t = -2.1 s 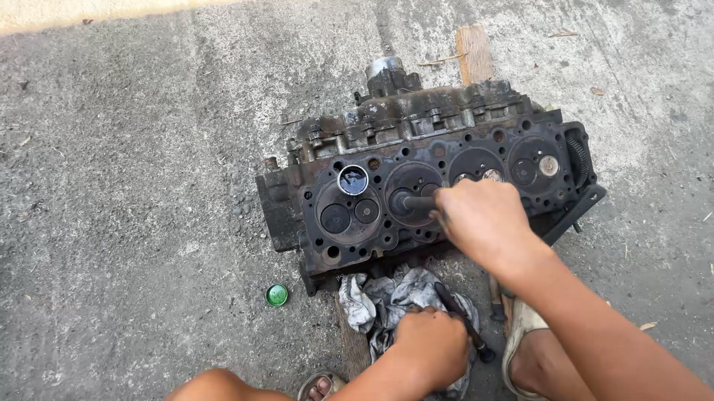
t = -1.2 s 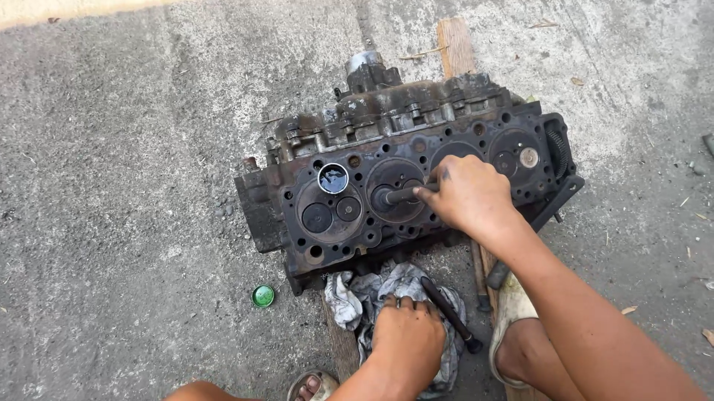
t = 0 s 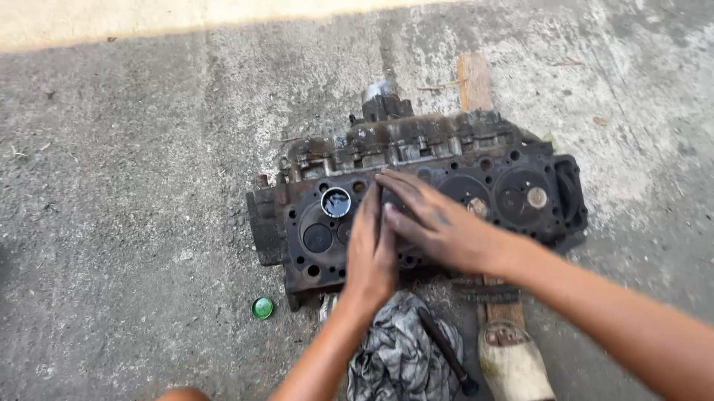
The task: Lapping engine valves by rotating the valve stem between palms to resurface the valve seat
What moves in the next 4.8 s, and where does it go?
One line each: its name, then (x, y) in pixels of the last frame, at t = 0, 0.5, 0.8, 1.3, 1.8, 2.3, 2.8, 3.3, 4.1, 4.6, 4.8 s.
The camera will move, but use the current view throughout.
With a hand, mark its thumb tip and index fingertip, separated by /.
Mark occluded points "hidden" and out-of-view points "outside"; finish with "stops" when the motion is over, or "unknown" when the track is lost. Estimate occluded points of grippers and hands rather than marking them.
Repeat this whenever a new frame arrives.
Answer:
black suction-cup valve lapping stick: (386, 214) (397, 229) (404, 240) (414, 229) (405, 241) (400, 243) (414, 231) (383, 257) (417, 237) (412, 253) (410, 238)
left hand: (387, 215)/(379, 185) (387, 189)/(384, 140) (369, 200)/(354, 151) (398, 216)/(382, 163) (388, 221)/(377, 169) (377, 218)/(355, 173) (415, 233)/(386, 192) (341, 228)/(327, 183) (423, 243)/(390, 189) (388, 226)/(368, 181) (399, 240)/(369, 192)
right hand: (386, 216)/(376, 178) (416, 240)/(385, 190) (428, 263)/(397, 213) (398, 196)/(387, 156) (397, 219)/(370, 179) (401, 211)/(372, 170) (408, 187)/(382, 154) (392, 261)/(364, 212) (398, 205)/(375, 163) (403, 232)/(374, 187) (398, 212)/(373, 172)

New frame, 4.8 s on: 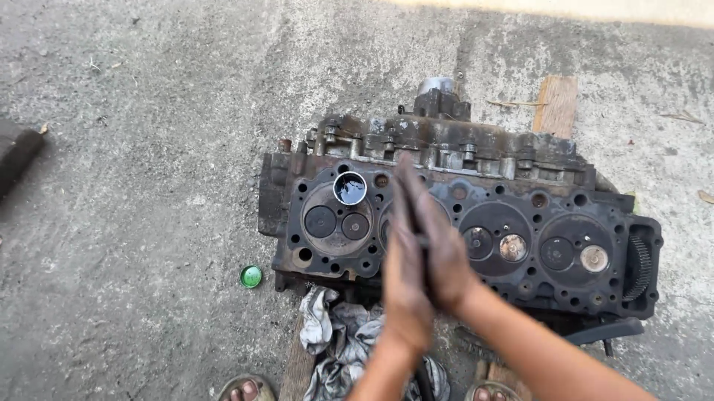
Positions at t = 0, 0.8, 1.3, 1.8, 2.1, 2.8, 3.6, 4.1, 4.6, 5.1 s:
black suction-cup valve lapping stick: (421, 238) (402, 237) (402, 237) (402, 237) (402, 237) (402, 237) hidden hidden hidden (428, 244)
crumpled grey rag: (348, 343) (362, 341) (348, 349) (252, 378) (272, 343) (286, 350) (287, 323) stops
black suction-cup valve lapping stick: (424, 381) (409, 389) (406, 391) (413, 388) (410, 384) (423, 378) stops
left hand: (402, 233)/(393, 178) (376, 382)/(378, 336) (356, 386)/(352, 346) (249, 378)/(235, 348) (291, 374)/(258, 328) outside/(295, 369) (407, 226)/(400, 161) (397, 210)/(411, 168) (408, 220)/(396, 169) (426, 258)/(416, 197)
right hand: (415, 206)/(405, 159) (422, 385)/(397, 360) (424, 370)/(411, 351) (440, 378)/(428, 361) (449, 373)/(428, 362) (412, 369)/(401, 357) (396, 269)/(388, 203) (416, 235)/(402, 180) (420, 214)/(408, 166) (449, 186)/(416, 152)

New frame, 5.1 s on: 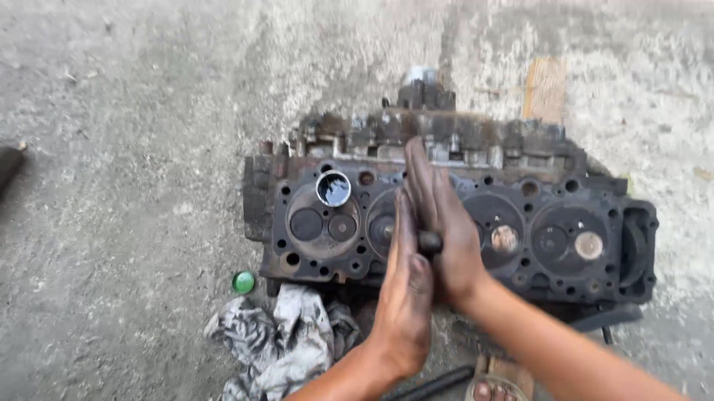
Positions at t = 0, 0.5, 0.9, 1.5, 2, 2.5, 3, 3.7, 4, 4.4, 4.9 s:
black suction-cup valve lapping stick: (424, 239) (398, 233) (409, 244) (410, 241) (412, 240) (416, 236) (409, 234) (412, 237) (391, 234) (398, 227) (404, 220)
left hand: (418, 262)/(409, 192) (371, 239)/(364, 200) (389, 236)/(393, 214) (384, 230)/(393, 216) (381, 232)/(393, 217) (384, 227)/(392, 215) (396, 234)/(389, 166) (396, 191)/(385, 135) (349, 184)/(345, 133) (393, 204)/(386, 154) (414, 224)/(414, 174)
right hand: (443, 179)/(408, 142) (450, 191)/(417, 159) (438, 265)/(399, 230) (430, 255)/(400, 229) (429, 253)/(404, 226) (419, 243)/(411, 220) (469, 218)/(417, 162) (408, 195)/(397, 140) (401, 244)/(390, 186) (431, 218)/(404, 214) (433, 220)/(416, 180)

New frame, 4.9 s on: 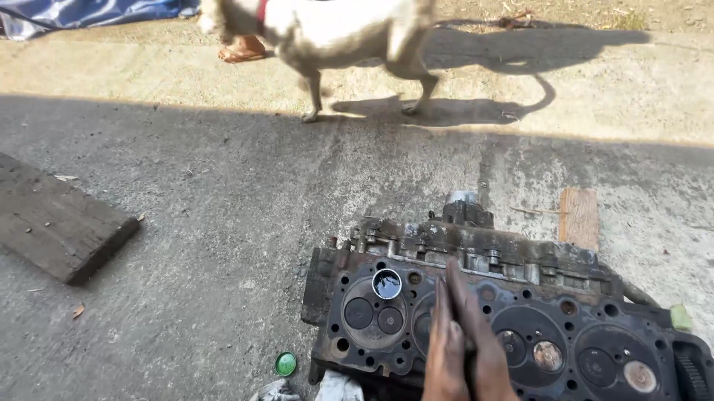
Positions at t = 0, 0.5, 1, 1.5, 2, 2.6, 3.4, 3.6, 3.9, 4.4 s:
black suction-cup valve lapping stick: (436, 326) (439, 320) hidden hidden hidden hidden (480, 336) (499, 331) (495, 322) (474, 338)
left hand: (451, 330)/(450, 283) (421, 284)/(416, 254) (448, 299)/(439, 272) (417, 285)/(412, 261) (433, 296)/(427, 244) (509, 318)/(478, 268) (463, 289)/(445, 242) (502, 334)/(479, 274) (501, 332)/(476, 269) (462, 295)/(453, 249)
right hand: (466, 328)/(450, 287) (444, 314)/(434, 288) (465, 322)/(453, 304) (431, 301)/(413, 273) (422, 289)/(406, 255) (500, 300)/(465, 264) (488, 341)/(464, 281) (491, 276)/(476, 235) (488, 280)/(474, 235) (493, 275)/(476, 234)

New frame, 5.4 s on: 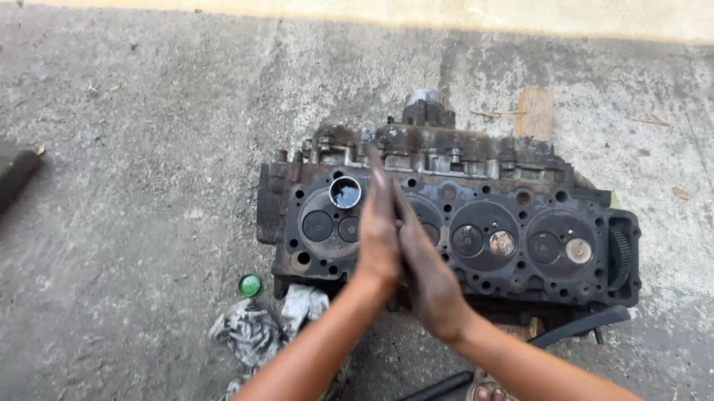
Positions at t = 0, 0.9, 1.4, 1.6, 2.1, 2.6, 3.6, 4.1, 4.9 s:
black suction-cup valve lapping stick: (398, 226) (419, 218) (406, 232) (409, 226) (414, 229) (402, 227) (405, 222) (415, 225) (403, 226)
left hand: (383, 177)/(373, 144) (440, 257)/(418, 204) (369, 306)/(362, 261) (378, 304)/(376, 259) (376, 310)/(378, 262) (377, 229)/(366, 174) (381, 176)/(375, 134) (392, 182)/(382, 134) (380, 182)/(370, 139)
right hand: (406, 221)/(387, 170) (450, 155)/(427, 120) (425, 252)/(391, 228) (420, 243)/(397, 226) (418, 242)/(402, 222) (433, 220)/(394, 166) (413, 191)/(398, 148) (421, 231)/(408, 197) (413, 222)/(396, 183)

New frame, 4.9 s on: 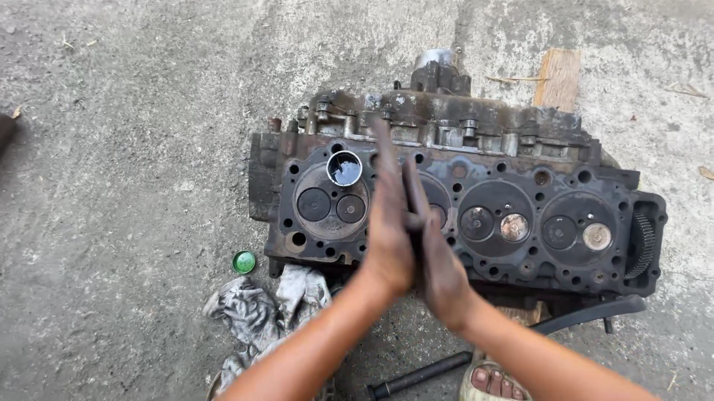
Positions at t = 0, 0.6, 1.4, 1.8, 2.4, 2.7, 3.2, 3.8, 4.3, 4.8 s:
black suction-cup valve lapping stick: (413, 221) (421, 223) (402, 209) (401, 218) (401, 217) (401, 216) (404, 219) (407, 221) (412, 219) (398, 220)
left hand: (389, 174)/(378, 120) (372, 223)/(375, 198) (380, 217)/(389, 205) (387, 225)/(389, 206) (388, 212)/(393, 205) (392, 208)/(397, 203) (387, 208)/(399, 204) (362, 264)/(367, 261) (366, 279)/(370, 278) (362, 283)/(365, 282)
right hand: (425, 217)/(406, 170) (432, 208)/(423, 256) (439, 121)/(406, 199) (434, 170)/(413, 242) (435, 160)/(416, 230) (445, 160)/(415, 232) (424, 168)/(405, 239) (414, 177)/(434, 243) (452, 166)/(446, 230) (410, 168)/(429, 233)

